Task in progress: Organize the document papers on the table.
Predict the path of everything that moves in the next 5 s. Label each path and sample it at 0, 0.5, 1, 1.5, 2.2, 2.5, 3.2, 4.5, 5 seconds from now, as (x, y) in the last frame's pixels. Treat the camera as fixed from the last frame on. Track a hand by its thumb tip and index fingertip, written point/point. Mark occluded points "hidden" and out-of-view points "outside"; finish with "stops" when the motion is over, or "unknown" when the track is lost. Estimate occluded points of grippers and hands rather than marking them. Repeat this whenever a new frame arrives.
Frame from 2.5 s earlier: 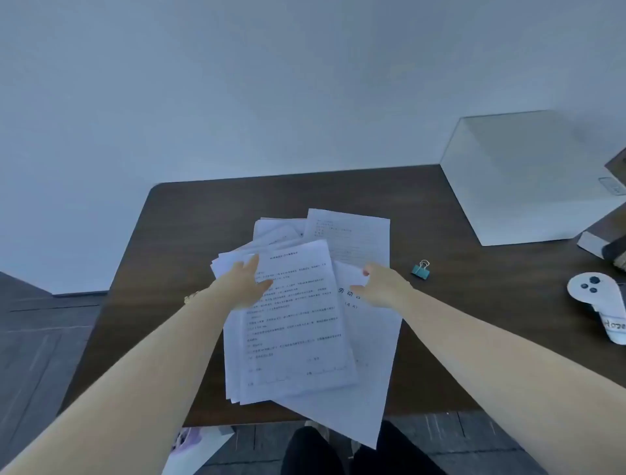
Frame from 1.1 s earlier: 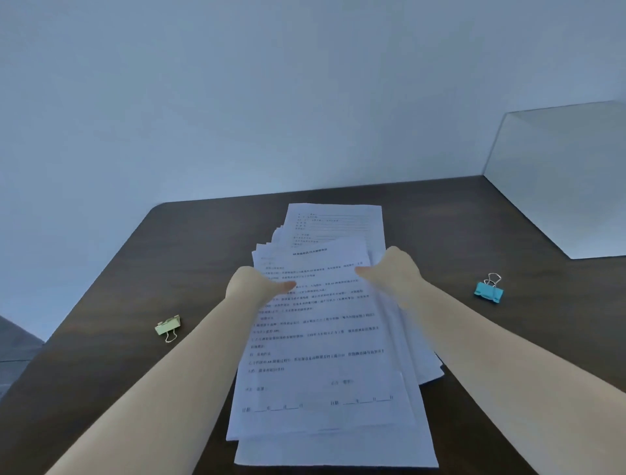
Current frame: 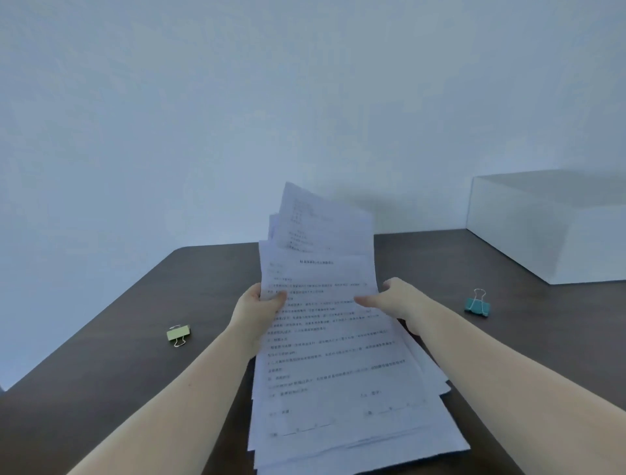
stack of white printed papers: (333, 338) (333, 280) (317, 161) (332, 192) (342, 199) (342, 205) (345, 216) (341, 199) (340, 201)
left hand: (288, 294)/(286, 293) (296, 249)/(293, 257) (280, 181)/(284, 192) (272, 164)/(270, 181) (279, 102)/(279, 113) (266, 142)/(262, 147) (303, 196)/(311, 201) (315, 196)/(313, 200) (314, 194)/(314, 200)
right hand: (349, 295)/(378, 283) (360, 272)/(354, 263) (353, 194)/(353, 190) (368, 183)/(373, 179) (372, 189)/(369, 186) (387, 188)/(373, 191) (375, 199)/(370, 195) (369, 71)/outside (326, 113)/(302, 58)

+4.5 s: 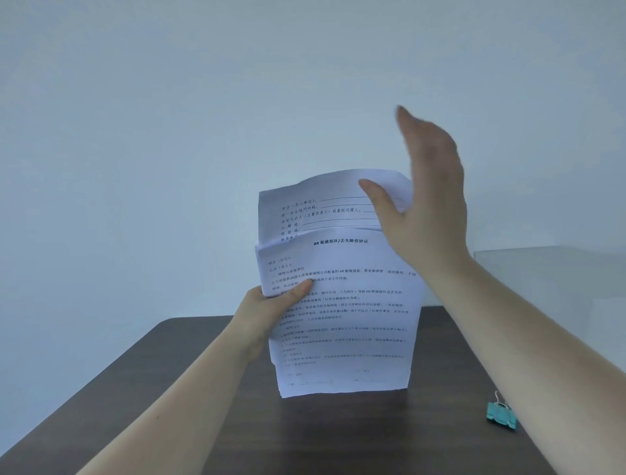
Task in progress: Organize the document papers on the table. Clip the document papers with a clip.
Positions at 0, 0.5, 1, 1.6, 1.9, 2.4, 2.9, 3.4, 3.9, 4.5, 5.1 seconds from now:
stack of white printed papers: (340, 294) (341, 301) (335, 306) (329, 308) (329, 315) (320, 322) (301, 369) (296, 455) outside outside outside
left hand: (313, 286)/(311, 286) (311, 284)/(312, 286) (302, 274)/(307, 284) (284, 267)/(293, 270) (295, 265)/(303, 275) (251, 214)/(257, 246) (221, 232)/(215, 254) (220, 298)/(219, 328) (208, 426)/(224, 439) (211, 418)/(216, 445) (199, 410)/(190, 442)
right hand: (368, 173)/(402, 108) (324, 206)/(302, 155) (325, 228)/(300, 207) (364, 242)/(363, 229) (353, 262)/(343, 258) (351, 277)/(340, 268) (333, 286)/(322, 282) (328, 340)/(318, 337) (331, 456)/(326, 460) (307, 374)/(307, 345) (229, 397)/(221, 414)

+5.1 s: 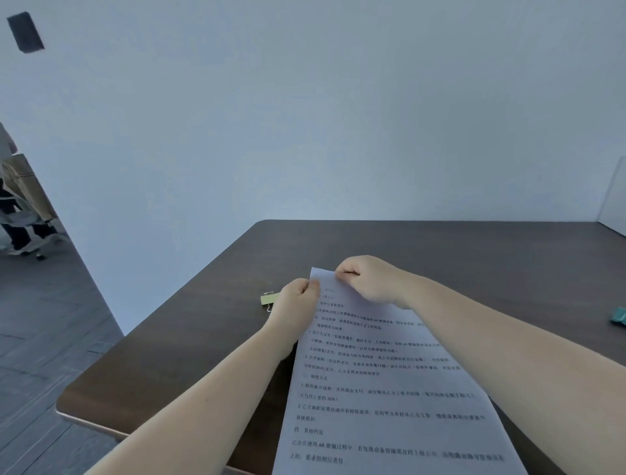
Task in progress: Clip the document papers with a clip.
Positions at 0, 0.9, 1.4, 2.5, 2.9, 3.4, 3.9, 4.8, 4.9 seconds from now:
stack of white printed papers: (377, 367) (410, 367) (417, 358) (432, 358) (441, 356) (431, 348) (451, 355) (459, 356) (463, 354)
yellow binder clip: (269, 299) (311, 271) (334, 256) (338, 275) (346, 262) (349, 264) (360, 273) (382, 290) (388, 288)
left hand: (314, 277)/(310, 299) (310, 264)/(309, 264) (357, 259)/(340, 265) (346, 255)/(335, 273) (359, 266)/(354, 244) (353, 276)/(356, 269) (379, 271)/(377, 289) (431, 265)/(415, 271) (467, 255)/(449, 265)
right hand: (340, 271)/(331, 284) (344, 274)/(339, 287) (348, 270)/(357, 290) (352, 268)/(355, 283) (364, 260)/(364, 279) (368, 255)/(369, 268) (372, 267)/(373, 285) (519, 266)/(517, 284) (525, 266)/(526, 282)

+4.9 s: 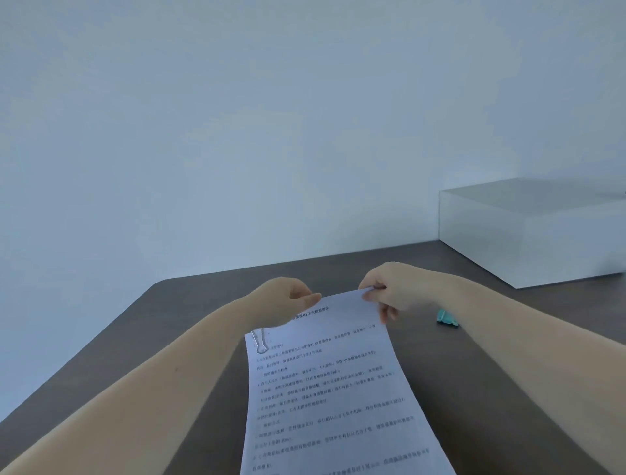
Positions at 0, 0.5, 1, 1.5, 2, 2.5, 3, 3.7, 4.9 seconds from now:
stack of white printed papers: (328, 382) (355, 384) (358, 388) (358, 383) (358, 381) (360, 376) (349, 375) (346, 379) (353, 376)
yellow binder clip: (259, 336) hidden hidden hidden hidden hidden hidden (276, 313) (271, 307)
teal binder clip: (447, 318) (447, 318) (423, 292) (378, 300) (392, 289) (394, 306) (385, 298) (388, 306) (382, 280)
left hand: (320, 293)/(314, 303) (373, 304)/(372, 315) (382, 309)/(381, 310) (384, 308)/(367, 318) (386, 310)/(381, 315) (385, 302)/(382, 309) (376, 299)/(373, 305) (379, 299)/(368, 312) (367, 275)/(367, 280)
right hand: (363, 294)/(364, 307) (443, 290)/(457, 290) (421, 279)/(423, 285) (374, 300)/(374, 281) (378, 275)/(389, 285) (377, 289)/(384, 296) (379, 305)/(376, 293) (375, 287)/(376, 309) (393, 334)/(383, 332)

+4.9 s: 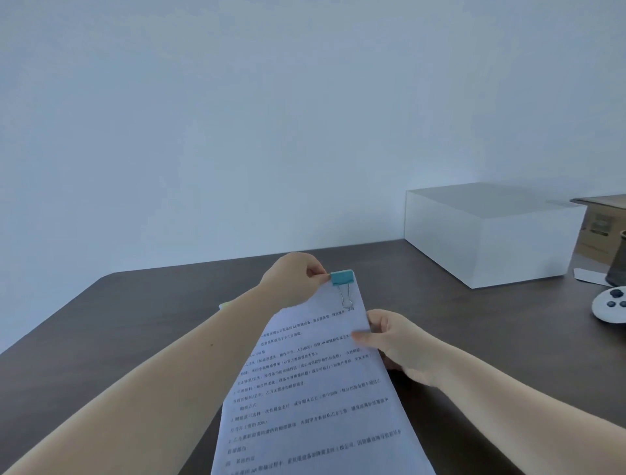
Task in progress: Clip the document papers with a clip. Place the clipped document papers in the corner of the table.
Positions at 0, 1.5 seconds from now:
stack of white printed papers: (308, 377) (376, 281)
yellow binder clip: (225, 306) (334, 245)
teal binder clip: (342, 278) (391, 238)
left hand: (328, 272)/(328, 278) (334, 286)/(336, 290)
right hand: (351, 334)/(342, 332) (421, 269)/(420, 268)

